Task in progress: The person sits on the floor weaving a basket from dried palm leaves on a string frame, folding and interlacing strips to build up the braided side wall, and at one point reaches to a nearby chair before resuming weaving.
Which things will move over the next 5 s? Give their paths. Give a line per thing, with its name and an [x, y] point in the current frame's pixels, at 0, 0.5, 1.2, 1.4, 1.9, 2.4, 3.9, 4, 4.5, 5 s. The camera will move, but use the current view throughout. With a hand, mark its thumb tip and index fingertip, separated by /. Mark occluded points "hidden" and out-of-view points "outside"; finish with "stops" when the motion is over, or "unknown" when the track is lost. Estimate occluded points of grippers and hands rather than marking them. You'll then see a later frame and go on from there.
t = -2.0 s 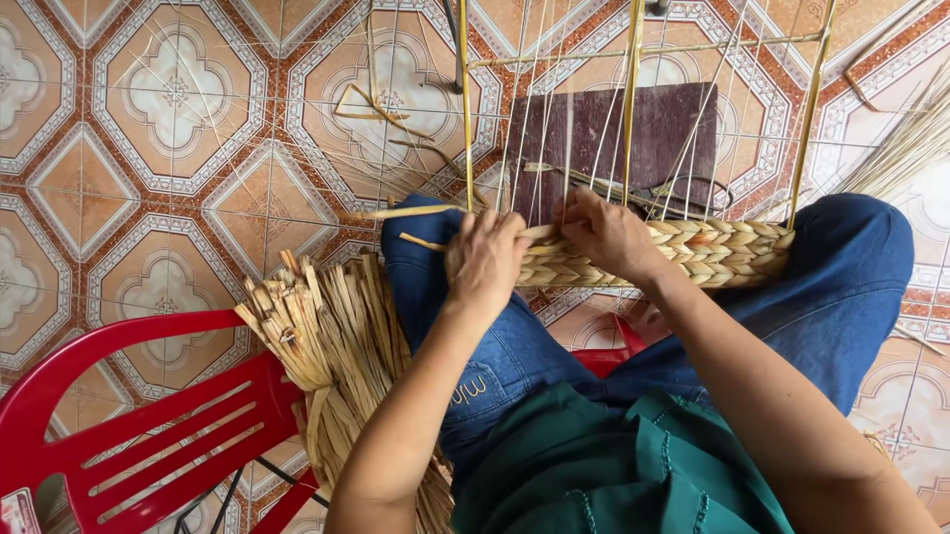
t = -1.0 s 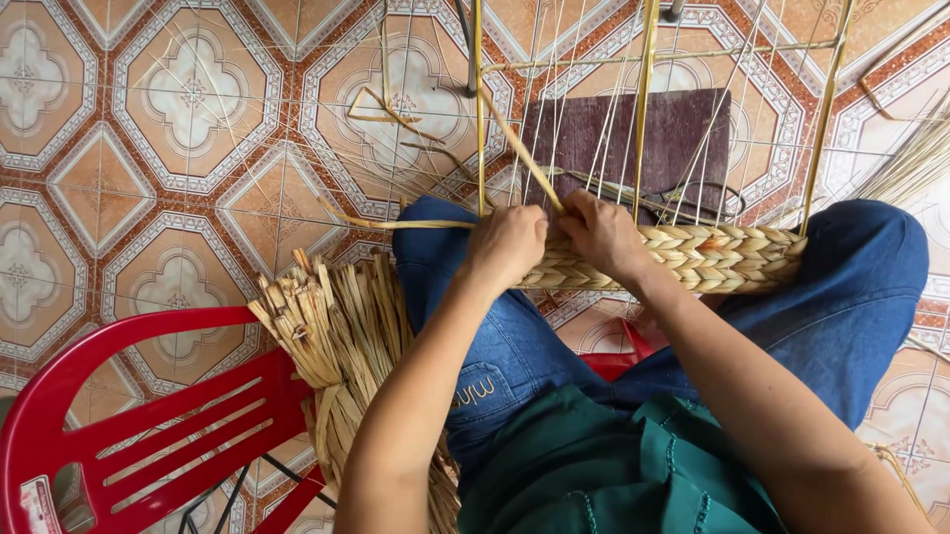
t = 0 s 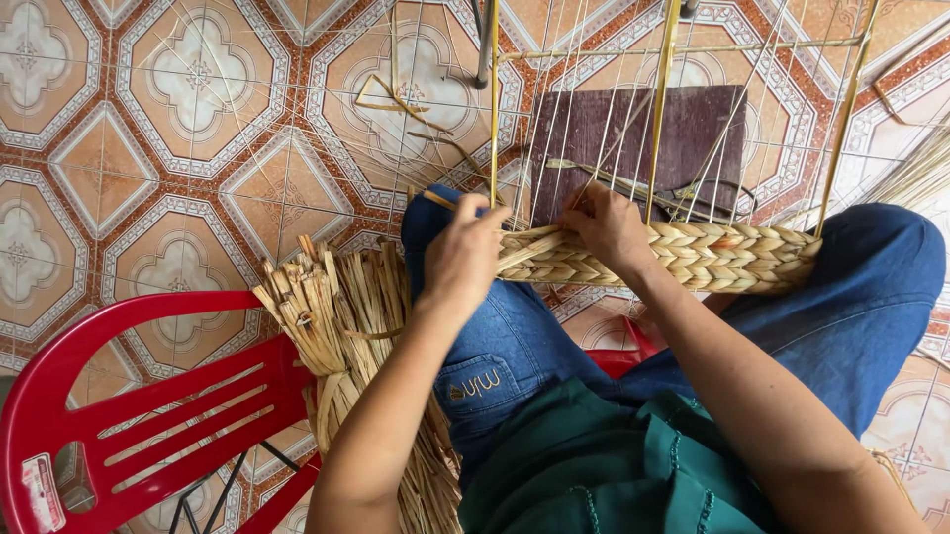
long dried palm leaf strip: hidden hidden [222, 290] [160, 304] [418, 233] [438, 231] [442, 212] [442, 213] [415, 254] [431, 224]
left hand: [499, 234]/[506, 213] [384, 258]/[377, 263] [8, 233]/[47, 216] outside [552, 222]/[551, 213] [558, 224]/[554, 213] [544, 191]/[555, 200] [544, 170]/[546, 192] [493, 208]/[491, 214] [511, 213]/[518, 209]
right hand: [566, 214]/[573, 210] [582, 212]/[577, 201] [581, 210]/[573, 205] [579, 209]/[573, 200] [573, 220]/[579, 217] [572, 239]/[575, 234] [562, 205]/[564, 193] [567, 204]/[564, 196] [546, 208]/[543, 203] [563, 180]/[561, 182]

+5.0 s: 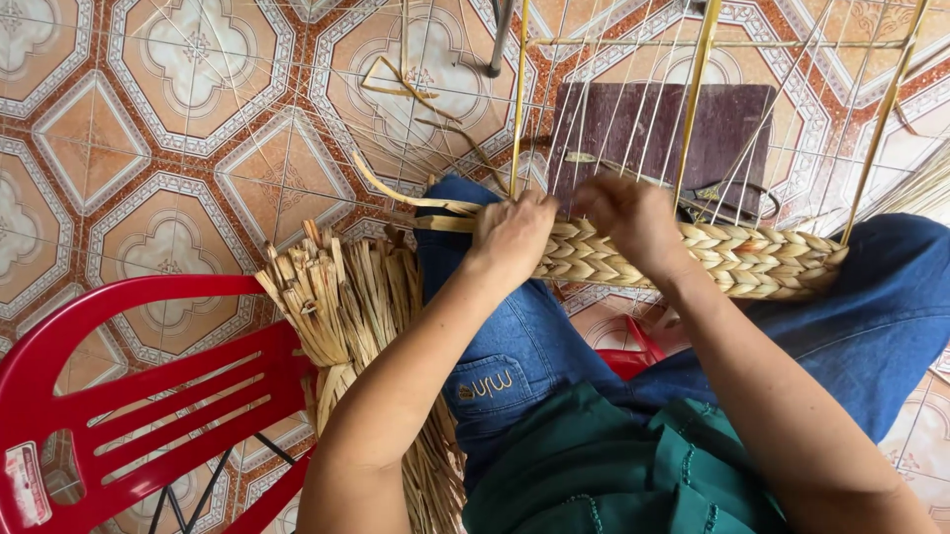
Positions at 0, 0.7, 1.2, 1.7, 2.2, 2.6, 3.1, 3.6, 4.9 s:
long dried palm leaf strip: [450, 224] [533, 116] [479, 160] [456, 170] [425, 237] [401, 247] [423, 238] [404, 254] [381, 72]
left hand: [534, 216]/[541, 213] [545, 198]/[563, 196] [464, 107]/[509, 132] [525, 205]/[517, 183] [548, 232]/[525, 217] [505, 216]/[514, 213] [531, 197]/[535, 206] [533, 196]/[536, 204] [522, 194]/[499, 192]
right hand: [594, 185]/[590, 186] [568, 211]/[575, 207] [560, 209]/[557, 206] [558, 213]/[563, 204] [558, 206]/[565, 199] [534, 232]/[530, 214] [553, 212]/[556, 206] [539, 206]/[540, 201] [526, 212]/[530, 210]

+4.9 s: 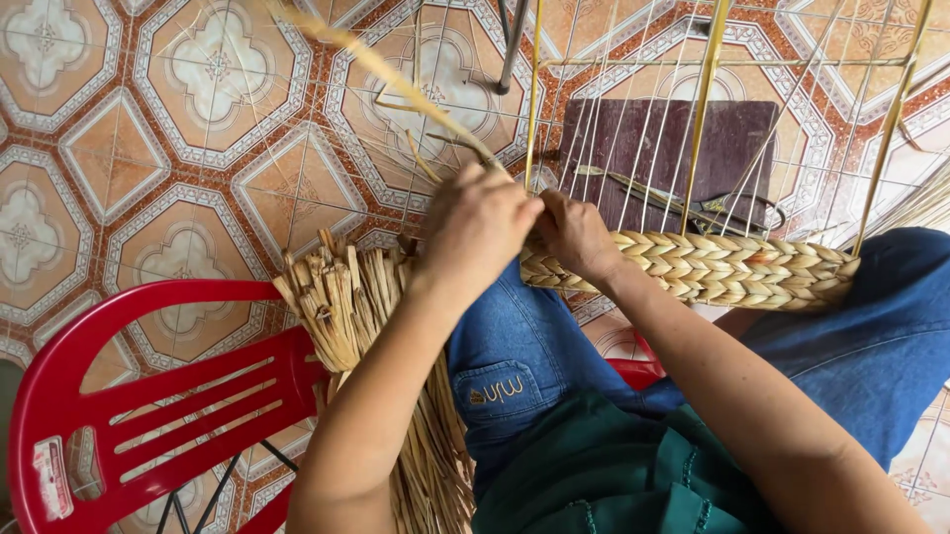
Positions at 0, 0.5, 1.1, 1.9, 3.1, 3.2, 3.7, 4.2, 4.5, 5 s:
wire weaving frame with strings and braided panel: [684, 264] [690, 264] [687, 269] [687, 271] [658, 275] [661, 270] [669, 299] [666, 300] [661, 296] [675, 289]
long dried palm leaf strip: [393, 79] [514, 77] [534, 87] [538, 125] [412, 249] [416, 239] [501, 245] stops
left hand: [530, 197]/[508, 195] [524, 201]/[519, 195] [522, 191]/[522, 174] [517, 185]/[528, 187] [347, 253]/[347, 239] [351, 231]/[360, 235] [447, 33]/[421, 19] outside/[449, 5] outside/[467, 3] [529, 84]/[534, 74]
right hand: [533, 215]/[537, 213] [549, 206]/[553, 207] [544, 193]/[556, 183] [866, 231]/[908, 209] [871, 219]/[875, 192] [867, 216]/[872, 189] [869, 222]/[878, 196] [868, 233]/[876, 207] [866, 234]/[875, 208] [893, 226]/[892, 210]

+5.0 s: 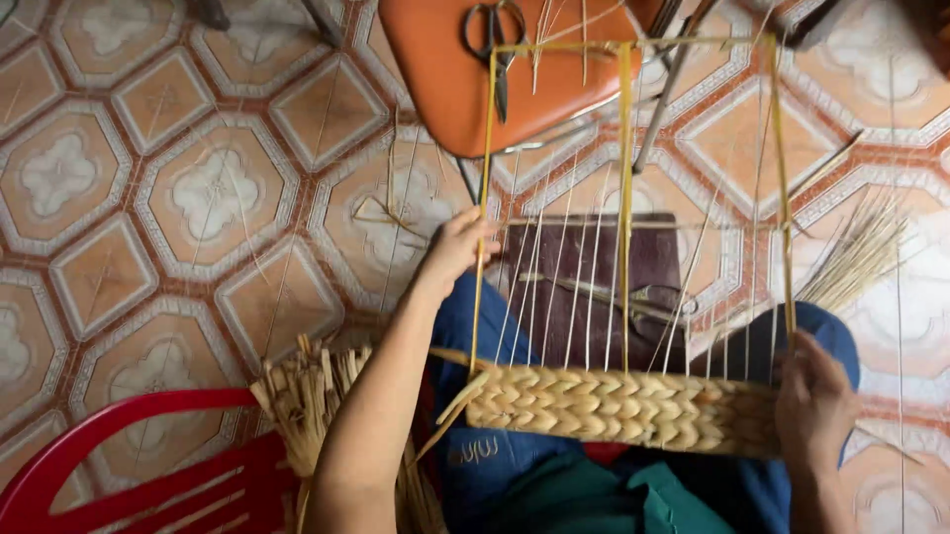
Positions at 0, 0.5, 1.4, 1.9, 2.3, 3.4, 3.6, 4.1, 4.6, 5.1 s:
wire weaving frame with strings and braided panel: [623, 403] [640, 413] [659, 400] [662, 397] [655, 397] [660, 399] [663, 401] [666, 410] [666, 411] [673, 414]
long dried palm leaf strip: [445, 355] [445, 355] [407, 396] [403, 393] [390, 398] [417, 342] [430, 326] [464, 305] [480, 305] [532, 305]
left hand: [484, 220]/[489, 210] [489, 334]/[491, 310] [503, 334]/[501, 332] [511, 364]/[505, 336] [486, 356]/[493, 349] [515, 466]/[505, 454] [541, 448]/[512, 407] [531, 383]/[505, 371] [503, 374]/[501, 365] [503, 361]/[493, 361]
right hand: [798, 347]/[795, 332] [820, 374]/[811, 350] [814, 342]/[810, 318] [835, 359]/[825, 338] [827, 354]/[814, 337] [480, 371]/[489, 358] [481, 370]/[493, 357] [485, 358]/[501, 349] [490, 357]/[494, 345] [517, 383]/[514, 372]

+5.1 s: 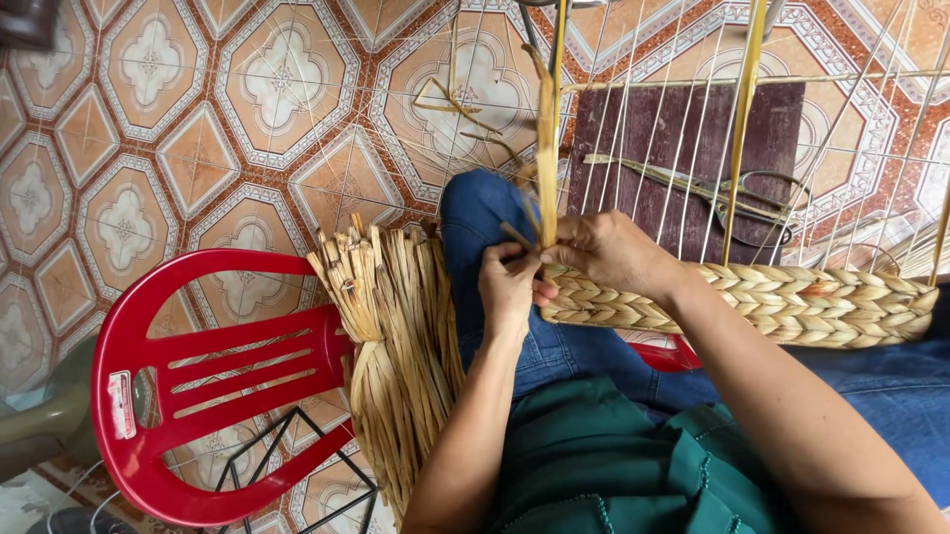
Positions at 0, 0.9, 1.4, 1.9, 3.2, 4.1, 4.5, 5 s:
wire weaving frame with strings and braided panel: [727, 297] [715, 295] [717, 286] [717, 288] [722, 281] [727, 280] [722, 280] [718, 278]
long dried palm leaf strip: [546, 141] [538, 155] [559, 152] [634, 157] [750, 156] [788, 270] [786, 276] [774, 319]
left hand: [539, 247]/[529, 248] [552, 253]/[545, 244] [541, 250]/[555, 222] [557, 249]/[569, 231] [565, 232]/[569, 228] [575, 216]/[581, 226] [588, 245]/[590, 238] [576, 233]/[582, 225]
right hand: [546, 258]/[544, 249] [568, 238]/[569, 232] [573, 239]/[571, 229] [591, 286]/[576, 266] [585, 204]/[584, 208] [649, 250]/[668, 238] [617, 233]/[606, 221] [584, 239]/[585, 233]

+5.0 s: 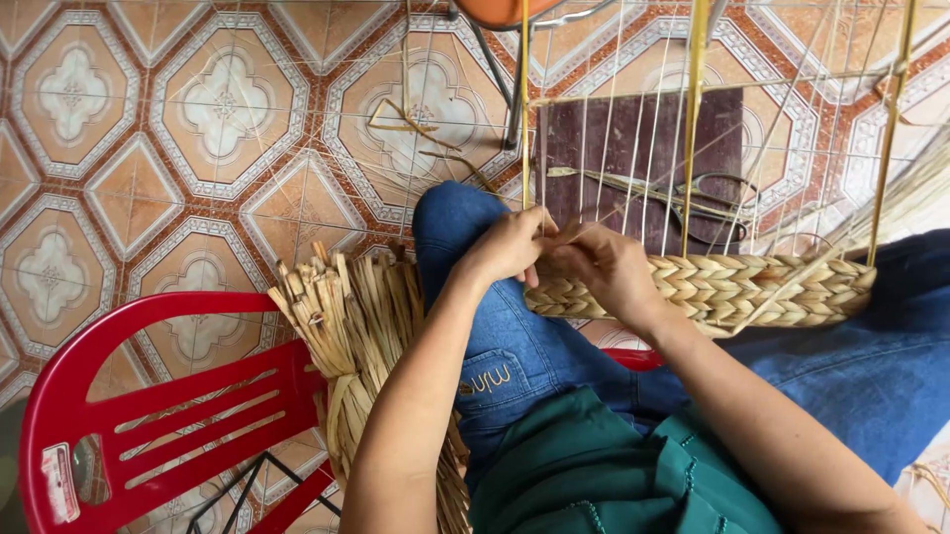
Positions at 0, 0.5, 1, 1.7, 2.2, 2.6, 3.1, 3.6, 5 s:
long dried palm leaf strip: [742, 323] [749, 320] [754, 350] [810, 247] [656, 143] [750, 212] [754, 204] [751, 217] [743, 228]
left hand: [550, 245]/[555, 237] [568, 231]/[573, 238] [571, 227]/[559, 211] [593, 252]/[589, 252] [569, 239]/[575, 239] [594, 252]/[601, 247] [585, 228]/[571, 213] [600, 250]/[604, 249] [606, 232]/[610, 231]
right hand: [559, 253]/[559, 246] [600, 257]/[624, 251] [605, 310]/[612, 290] [667, 238]/[656, 217] [630, 214]/[618, 218] [642, 250]/[657, 228] [674, 259]/[691, 241] [630, 245]/[627, 232] [642, 260]/[644, 255]

